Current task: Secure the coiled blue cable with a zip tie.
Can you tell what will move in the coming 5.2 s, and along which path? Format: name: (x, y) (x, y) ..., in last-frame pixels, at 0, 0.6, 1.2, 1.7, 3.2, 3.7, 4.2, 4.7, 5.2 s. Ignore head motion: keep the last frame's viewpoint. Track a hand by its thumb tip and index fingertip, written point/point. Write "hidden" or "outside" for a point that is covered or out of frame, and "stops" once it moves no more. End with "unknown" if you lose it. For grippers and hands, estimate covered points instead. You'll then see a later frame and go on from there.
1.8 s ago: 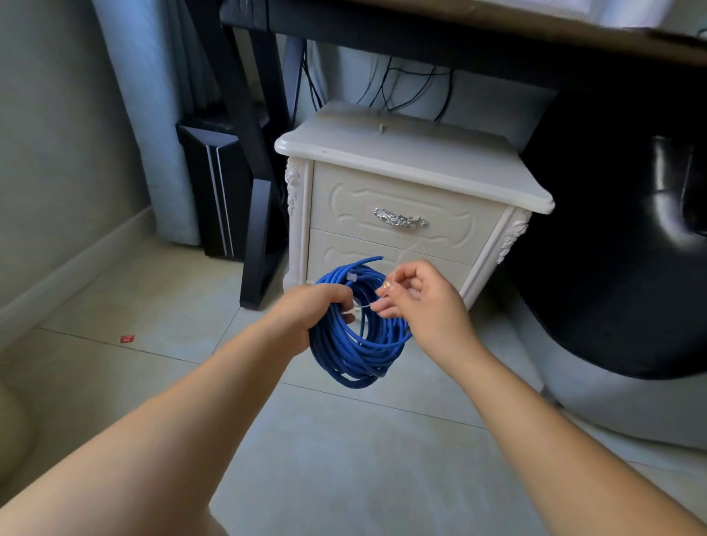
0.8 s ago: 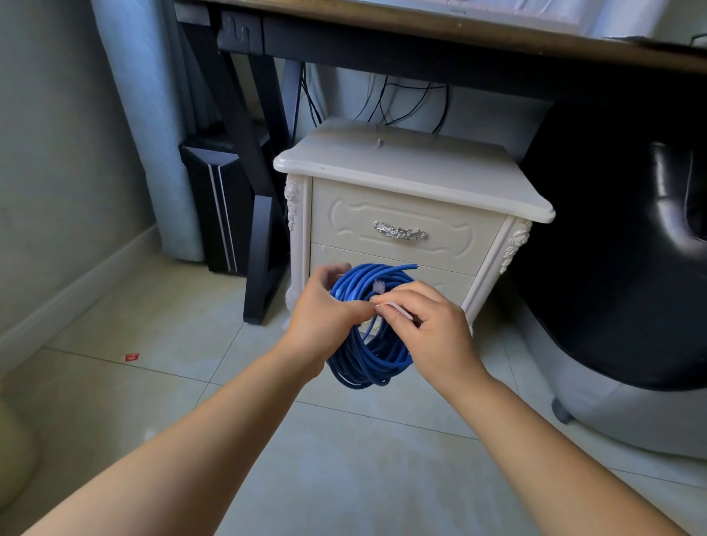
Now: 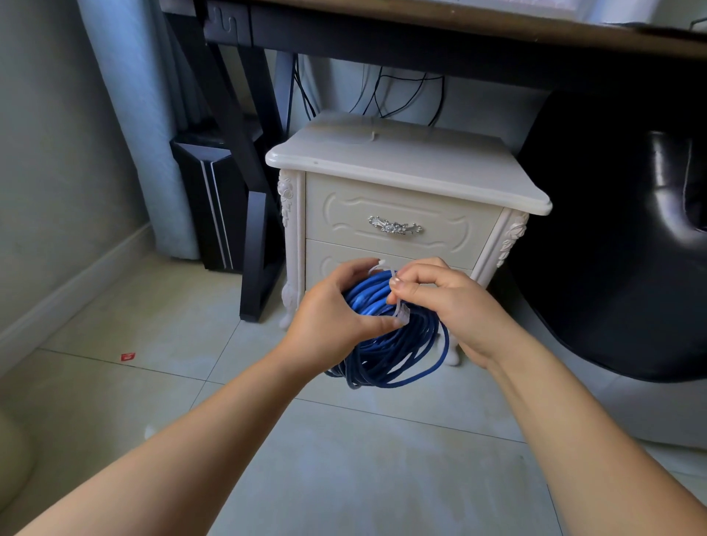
coiled blue cable: (386, 329) (385, 329) (387, 329) (384, 332) (373, 292) (364, 320) (330, 270) (306, 264) (300, 271)
white zip tie: (397, 292) (397, 290) (399, 290) (395, 291) (329, 295) (355, 359) (347, 306) (324, 297) (317, 305)
left hand: (401, 323)/(380, 263) (400, 323)/(390, 263) (403, 322)/(394, 265) (405, 317)/(399, 273) (337, 288)/(335, 241) (351, 313)/(359, 268) (306, 274)/(301, 262) (284, 266)/(279, 258) (275, 272)/(272, 260)
right hand: (387, 283)/(387, 301) (386, 283)/(388, 298) (388, 284)/(392, 300) (390, 271)/(391, 278) (394, 304)/(399, 278) (364, 304)/(357, 259) (371, 160)/(370, 148) (314, 148)/(330, 131) (315, 147)/(334, 139)

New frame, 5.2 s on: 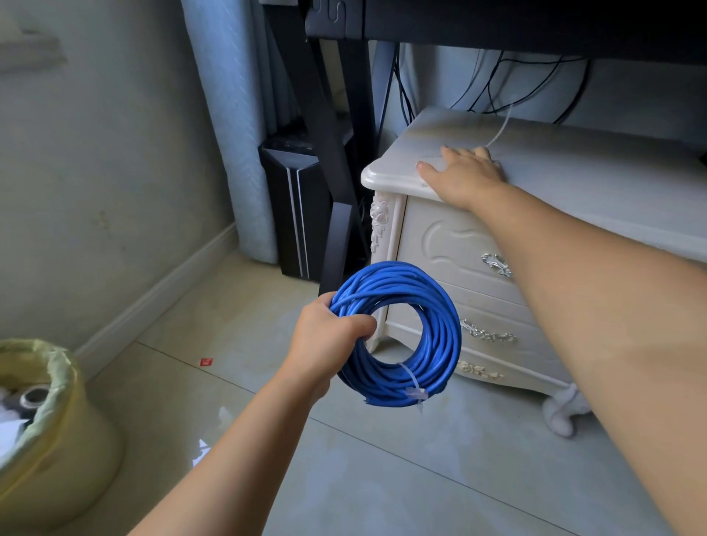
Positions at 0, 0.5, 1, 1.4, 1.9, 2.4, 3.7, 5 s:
coiled blue cable: (397, 334) (402, 337) (444, 368) (569, 458) (652, 517) (579, 501) (605, 517) (591, 517)
white zip tie: (415, 386) (429, 392) (490, 425) (558, 506) outside outside outside outside
white zip tie: (497, 134) (515, 211) (549, 353) (575, 445) (630, 474) (576, 419) (613, 434) (607, 430)
left hand: (366, 332)/(362, 314) (371, 336)/(363, 321) (421, 372)/(413, 348) (566, 490)/(525, 422) outside/(567, 369) (586, 500)/(591, 388) (647, 522)/(665, 409) (645, 509)/(660, 430)
right hand: (424, 163)/(445, 151) (463, 162)/(458, 167) (610, 314)/(609, 329) (660, 481)/(654, 510) outside (619, 482)/(634, 491) (634, 448)/(644, 466) (632, 440)/(640, 454)

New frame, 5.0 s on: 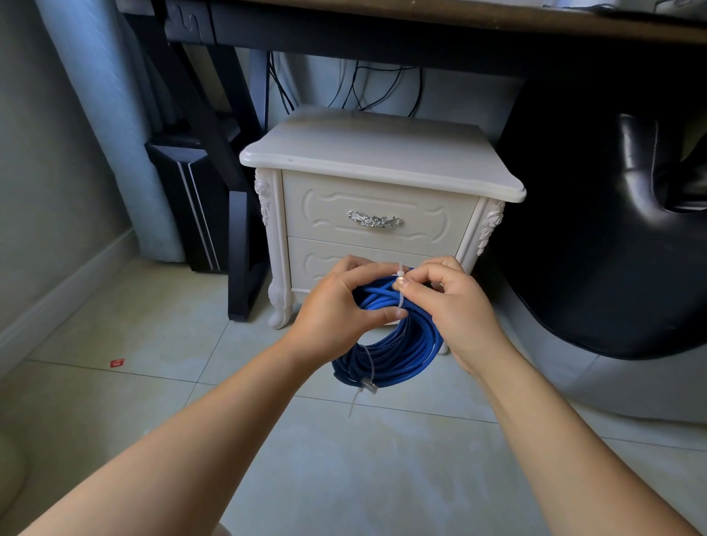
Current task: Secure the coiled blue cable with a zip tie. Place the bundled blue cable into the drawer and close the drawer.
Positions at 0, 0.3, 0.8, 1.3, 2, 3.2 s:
coiled blue cable: (388, 333) (387, 334) (384, 325) (325, 273) (347, 246) (366, 209)
white zip tie: (368, 377) (366, 380) (379, 381) (345, 306) (374, 292) hidden
white zip tie: (401, 288) (401, 290) (390, 271) (292, 236) (299, 217) (347, 192)
white drawer with silver handle: (376, 219) (376, 219) (376, 219) (375, 218) (370, 252) (365, 260)
left hand: (405, 312)/(406, 267) (405, 310)/(407, 268) (391, 283)/(388, 251) (303, 239)/(293, 225) (304, 210)/(303, 203) (322, 240)/(319, 242)
right hand: (397, 278)/(398, 281) (400, 268)/(393, 265) (406, 246)/(391, 241) (382, 234)/(375, 215) (385, 246)/(370, 249) (401, 192)/(394, 193)

